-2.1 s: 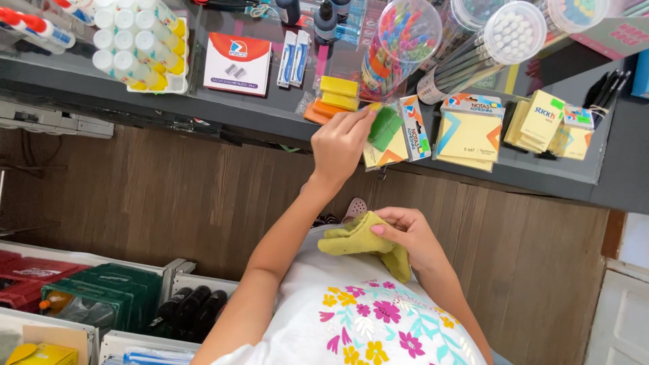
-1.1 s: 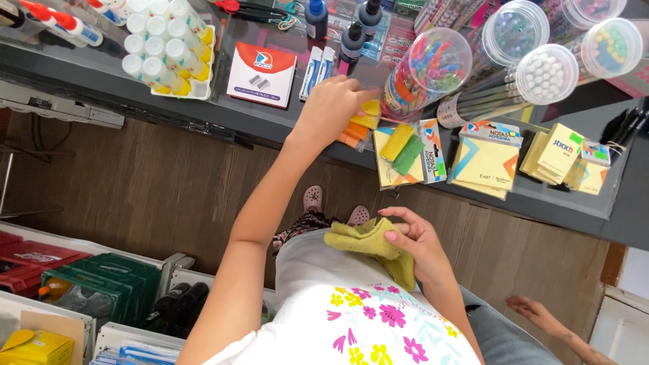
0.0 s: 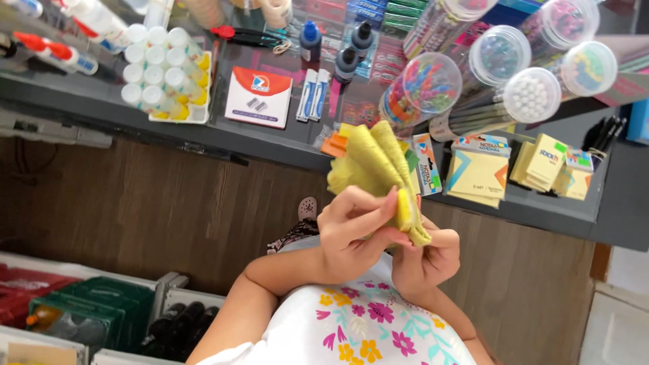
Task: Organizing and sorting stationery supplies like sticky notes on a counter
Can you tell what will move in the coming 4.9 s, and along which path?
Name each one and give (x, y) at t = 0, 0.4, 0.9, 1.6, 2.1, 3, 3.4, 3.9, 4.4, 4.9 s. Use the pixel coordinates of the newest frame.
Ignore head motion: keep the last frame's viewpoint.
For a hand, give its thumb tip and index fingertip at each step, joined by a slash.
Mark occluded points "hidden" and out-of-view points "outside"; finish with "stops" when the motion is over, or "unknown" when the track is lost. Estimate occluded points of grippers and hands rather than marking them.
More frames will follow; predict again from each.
yellow cleaning cloth: (375, 170) (405, 160) (418, 176) (391, 265) (395, 261) (417, 275) (413, 261) (450, 223) (428, 189) (403, 202)
yellow wrapped packet: (404, 207) (408, 209) (412, 206) (406, 219) (392, 142) stops
yellow wrapped packet: (348, 131) (348, 131) (348, 131) (348, 131) (348, 131) (361, 123) (362, 122) (388, 199) (412, 197) (412, 197)
left hand: (404, 225)/(393, 198) (405, 222)/(405, 200) (419, 225)/(415, 210) (411, 236)/(415, 208) (384, 153)/(391, 141) (363, 126)/(361, 115) (361, 135)/(350, 112) (395, 221)/(387, 186) (411, 213)/(418, 188) (408, 210)/(404, 216)
right hand: (415, 240)/(419, 244) (441, 239)/(423, 221) (444, 245)/(437, 201) (409, 241)/(398, 238) (398, 236)/(401, 248) (403, 259)/(418, 248) (422, 240)/(410, 204) (497, 216)/(502, 190) (398, 234)/(397, 215) (413, 237)/(439, 203)

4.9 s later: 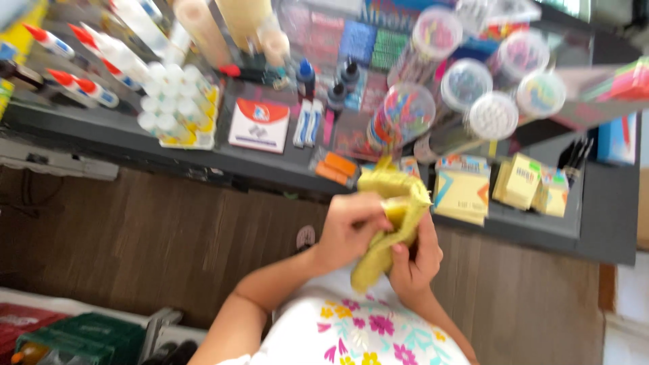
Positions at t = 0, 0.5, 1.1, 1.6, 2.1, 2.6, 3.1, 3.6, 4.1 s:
yellow cleaning cloth: (390, 218) (381, 237) (373, 265) (378, 266) (382, 265) (383, 257) (384, 246) (377, 210) (366, 234)
yellow wrapped packet: (396, 210) (400, 207) (399, 215) (376, 171) (373, 165) (366, 158) stops
orange wrapped packet: (341, 163) (341, 163) (341, 163) (341, 163) (341, 163) (342, 159) (343, 163) (363, 193) (376, 203)
left hand: (392, 219)/(389, 227) (389, 209)/(385, 206) (392, 229)/(415, 216) (390, 179)/(376, 152) (383, 167)/(378, 165) (335, 163)/(337, 148) (340, 172)/(334, 156) (364, 213)/(357, 180) (380, 222)/(377, 191)
right hand: (401, 251)/(423, 218) (396, 223)/(395, 223) (393, 246)/(387, 243) (381, 244)/(382, 254) (384, 241)/(387, 253) (389, 234)/(382, 244) (396, 224)/(381, 224) (395, 215)/(387, 176) (370, 259)/(386, 196)

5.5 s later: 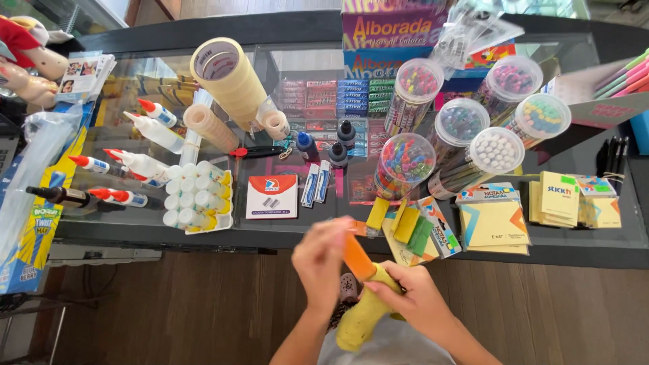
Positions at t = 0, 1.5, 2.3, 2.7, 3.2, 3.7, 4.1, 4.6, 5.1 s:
yellow cleaning cloth: (365, 309) (406, 310) (428, 315) (434, 291) (453, 273) (459, 271) (431, 271) (421, 229) (386, 252)
orange wrapped packet: (356, 255) (359, 207) stops
orange wrapped packet: (358, 228) (376, 280) (427, 262) (436, 291) (430, 314) (407, 290) (383, 254) (356, 269) (318, 290)
left hand: (344, 233)/(351, 228) (397, 286)/(385, 262) (415, 254)/(412, 236) (425, 281)/(414, 275) (412, 295)/(412, 306) (398, 287)/(419, 248) (376, 237)/(395, 218) (367, 235)/(404, 233) (321, 279)/(347, 254)
right hand: (369, 285)/(372, 289) (413, 267)/(404, 266) (447, 256)/(446, 269) (433, 275)/(447, 269) (456, 319)/(453, 309) (428, 289)/(429, 299) (452, 257)/(466, 255) (394, 259)/(387, 250) (400, 301)/(380, 289)

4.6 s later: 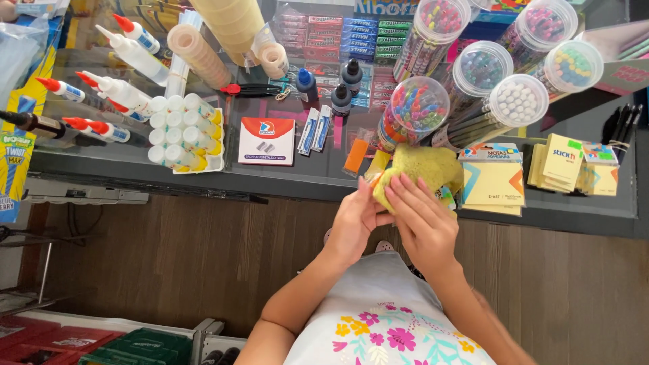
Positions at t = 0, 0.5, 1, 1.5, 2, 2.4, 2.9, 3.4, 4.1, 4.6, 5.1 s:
yellow cleaning cloth: (421, 172) (384, 194) (352, 245) (368, 235) (484, 224) (515, 231) (433, 290) (497, 239) (490, 232) (504, 211) (516, 187)
orange wrapped packet: (363, 198) (338, 211) (335, 220) (356, 214) (372, 185) (369, 212) (361, 209) (448, 263) hidden hidden hidden
left hand: (363, 178)/(400, 179) (315, 214)/(343, 193) (326, 217)/(351, 184) (351, 198)/(377, 189) (347, 162)/(371, 161) (355, 185)/(378, 193) (357, 202)/(361, 177) (443, 266)/(434, 252) (452, 275)/(468, 271) (363, 154)/(353, 140) (363, 163)/(356, 153)
right hand: (389, 203)/(383, 193) (392, 241)/(372, 230) (333, 232)/(338, 213) (352, 232)/(362, 220) (504, 197)/(505, 188) (575, 203)/(573, 200) (454, 275)/(449, 280) (550, 225)/(557, 218) (524, 217)/(529, 210) (545, 178)/(554, 172) (543, 149)/(585, 145)

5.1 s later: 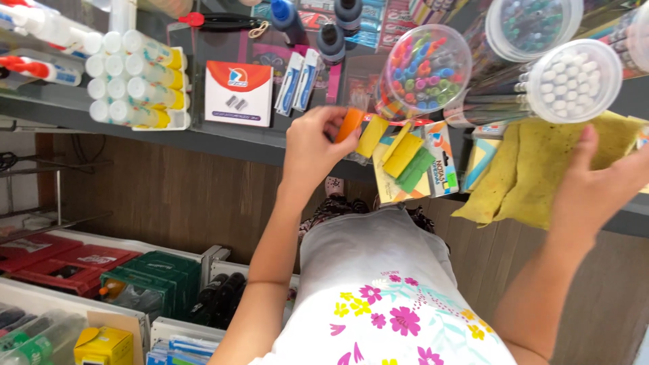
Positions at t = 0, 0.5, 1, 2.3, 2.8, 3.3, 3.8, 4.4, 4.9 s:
yellow wrapped packet: (396, 143) (396, 143) (400, 138) (398, 137) (362, 144) (343, 135) (357, 143) (375, 144) (349, 157)
yellow wrapped packet: (371, 136) (379, 124) (370, 123) (341, 130) (346, 140) (328, 136) (344, 143) (364, 147) (338, 160)
yellow wrapped packet: (404, 154) (404, 154) (404, 154) (404, 154) (404, 154) (404, 154) (399, 154) (383, 144) (358, 153)
orange wrapped packet: (349, 126) (370, 132) (360, 134) (339, 134) (343, 142) (327, 141) (340, 145) (360, 149) (333, 165)
left hand: (356, 134)/(350, 119) (388, 147)/(357, 130) (376, 147)/(357, 120) (354, 153)/(354, 122) (360, 156)/(364, 133) (351, 154)/(349, 137) (366, 157)/(365, 135) (388, 170)/(377, 150) (368, 175)/(361, 159)
right hand: (593, 130)/outside (482, 159)/(471, 161) (419, 142)/(398, 142) (384, 147)/(398, 152) (359, 155)/(364, 154) (377, 188)/(398, 167) (378, 168)/(414, 135) (385, 175)/(391, 131) (399, 185)/(426, 144)

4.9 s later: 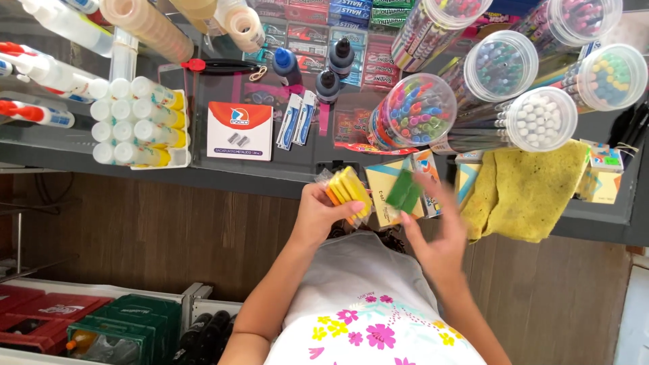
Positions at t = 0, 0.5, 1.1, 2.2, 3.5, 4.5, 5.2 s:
yellow wrapped packet: (349, 190) (352, 187) (340, 176) (339, 210) hidden (348, 207) (339, 205)
yellow wrapped packet: (341, 194) (344, 191) (333, 181) (333, 212) hidden (340, 208) (333, 209)
yellow wrapped packet: (357, 186) (359, 184) (348, 172) (345, 207) (315, 198) (354, 207) (345, 202)
orange wrapped packet: (334, 198) (336, 195) (326, 186) (327, 215) hidden (332, 211) (327, 214)
green wrapped packet: (404, 191) (399, 184) (400, 188) (351, 206) (333, 212) (360, 207) (352, 200)
green wrapped packet: hidden (401, 199) (401, 199) (401, 199) (408, 208) (400, 219) (357, 200)
left hand: (370, 207)/(361, 191) (374, 208)/(364, 186) (364, 189)/(352, 175) (360, 216)/(350, 188) (341, 230)/(338, 210) (383, 224)/(365, 211) (369, 220)/(356, 200)
right hand: (402, 215)/(423, 178) (379, 207)/(409, 163) (403, 197)/(416, 196) (361, 230)/(380, 176) (410, 205)/(433, 192) (398, 226)/(405, 204) (358, 221)/(361, 178)

